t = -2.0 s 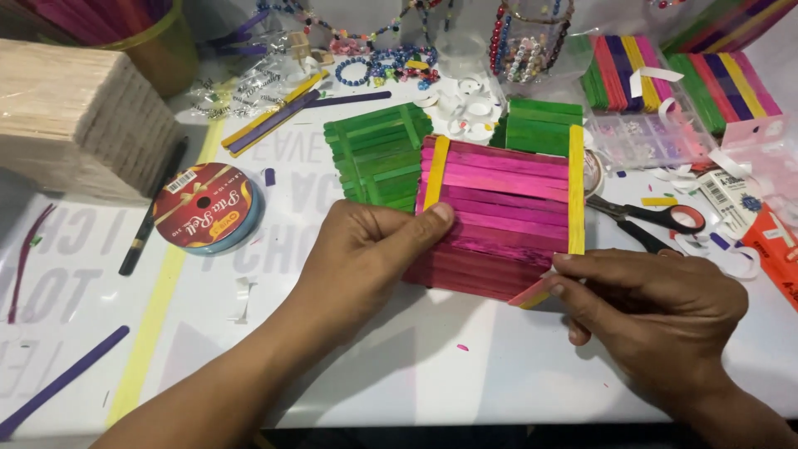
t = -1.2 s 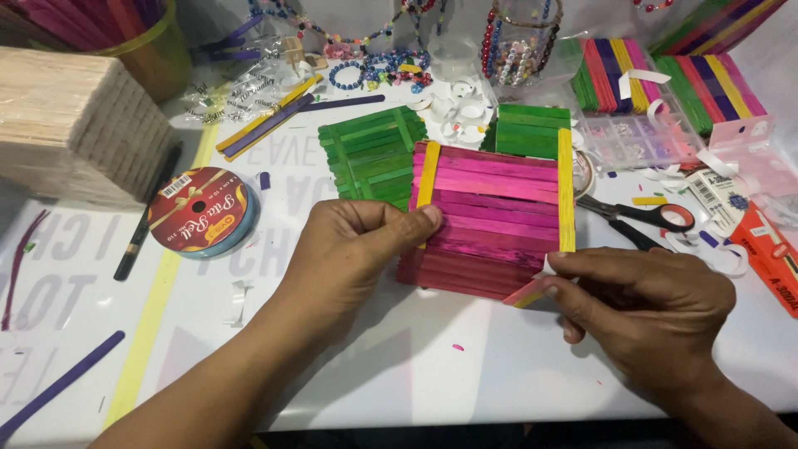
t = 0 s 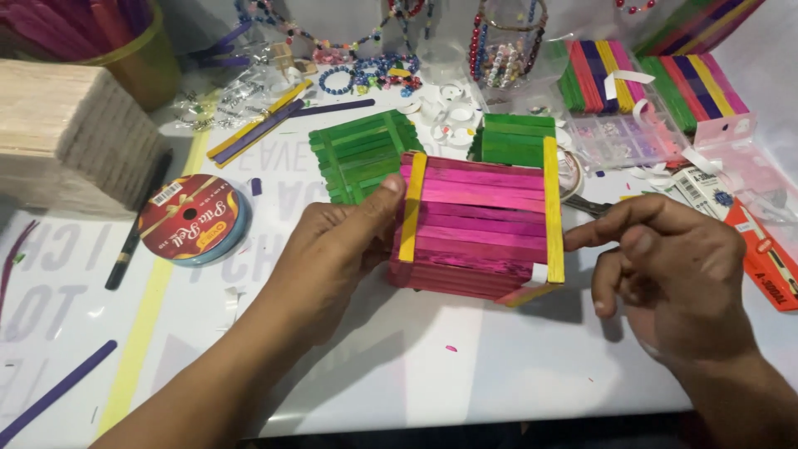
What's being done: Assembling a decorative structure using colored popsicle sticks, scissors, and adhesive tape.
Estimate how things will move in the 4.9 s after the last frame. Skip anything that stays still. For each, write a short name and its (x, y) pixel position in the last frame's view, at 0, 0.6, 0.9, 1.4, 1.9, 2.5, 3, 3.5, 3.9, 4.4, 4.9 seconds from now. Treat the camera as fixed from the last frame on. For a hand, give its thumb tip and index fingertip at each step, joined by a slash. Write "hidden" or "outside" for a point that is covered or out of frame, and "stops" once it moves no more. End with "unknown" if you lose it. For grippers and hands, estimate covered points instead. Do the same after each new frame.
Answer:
pink popsicle-stick house with yellow trim: (478, 224) (471, 232) (438, 229) (416, 237) (408, 239) (450, 239) stops
left hand: (397, 184)/(438, 230) (412, 220)/(386, 254) (375, 216)/(364, 245) (357, 238)/(364, 244) (347, 236)/(365, 225) (403, 237)/(389, 264) (399, 220)/(392, 258) (382, 207)/(344, 258) (297, 144)/(338, 238) (285, 123)/(322, 196) (280, 128)/(313, 183)
right hand: (626, 228)/(600, 238) (556, 181)/(551, 168) (544, 176)/(529, 153) (521, 185)/(499, 181) (551, 245)/(556, 247) (529, 272)/(551, 284) (563, 229)/(567, 232) (609, 125)/(607, 139) (743, 24)/(740, 65) (548, 210)/(546, 203) (644, 209)/(648, 211)

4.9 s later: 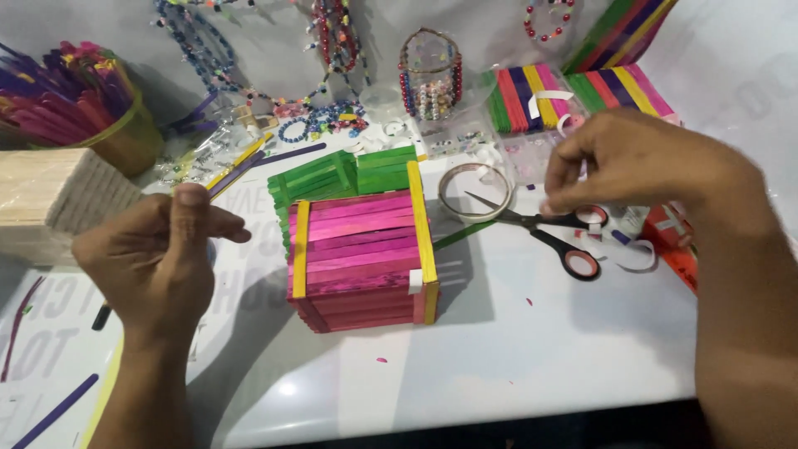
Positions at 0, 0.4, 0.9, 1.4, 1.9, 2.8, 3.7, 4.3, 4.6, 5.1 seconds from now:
pink popsicle-stick house with yellow trim: (362, 256) (362, 256) (362, 256) (362, 256) (339, 243) (337, 259) (337, 257) (330, 262) stops
roll of white adhesive tape: (475, 191) (474, 188) (492, 192) (494, 175) (518, 183) (527, 140) (581, 126) (644, 198) (636, 217) (477, 210)
left hand: (188, 177)/(232, 217) (199, 182)/(243, 216) (220, 196)/(248, 231) (332, 309)/(276, 137) (315, 316)/(275, 142) (328, 342)/(244, 176) (331, 343)/(248, 179) (481, 355)/(414, 275) (497, 352)/(499, 347) (505, 382)/(503, 363)
right hand: (549, 209)/(556, 211) (486, 226)/(463, 204) (503, 195)/(490, 188) (509, 176)/(485, 147) (513, 192)/(501, 190) (500, 177)/(541, 181) (553, 175)/(573, 185) (696, 230)/(706, 217) (710, 242)/(677, 224) (499, 234)/(489, 231)

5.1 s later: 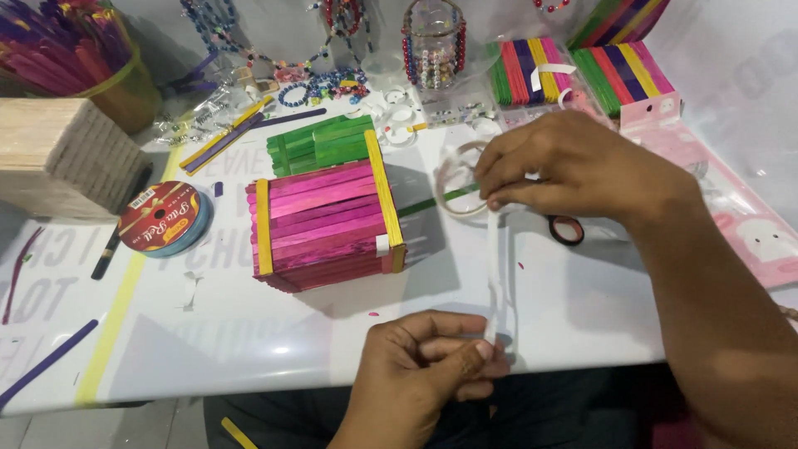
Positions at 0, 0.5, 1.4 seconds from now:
roll of white adhesive tape: (471, 180) (463, 210) (463, 210)
left hand: (488, 345)/(487, 329) (510, 334)/(509, 343) (510, 365)/(483, 323)
right hand: (491, 203)/(482, 202) (551, 157)/(521, 136) (586, 200)/(583, 189)

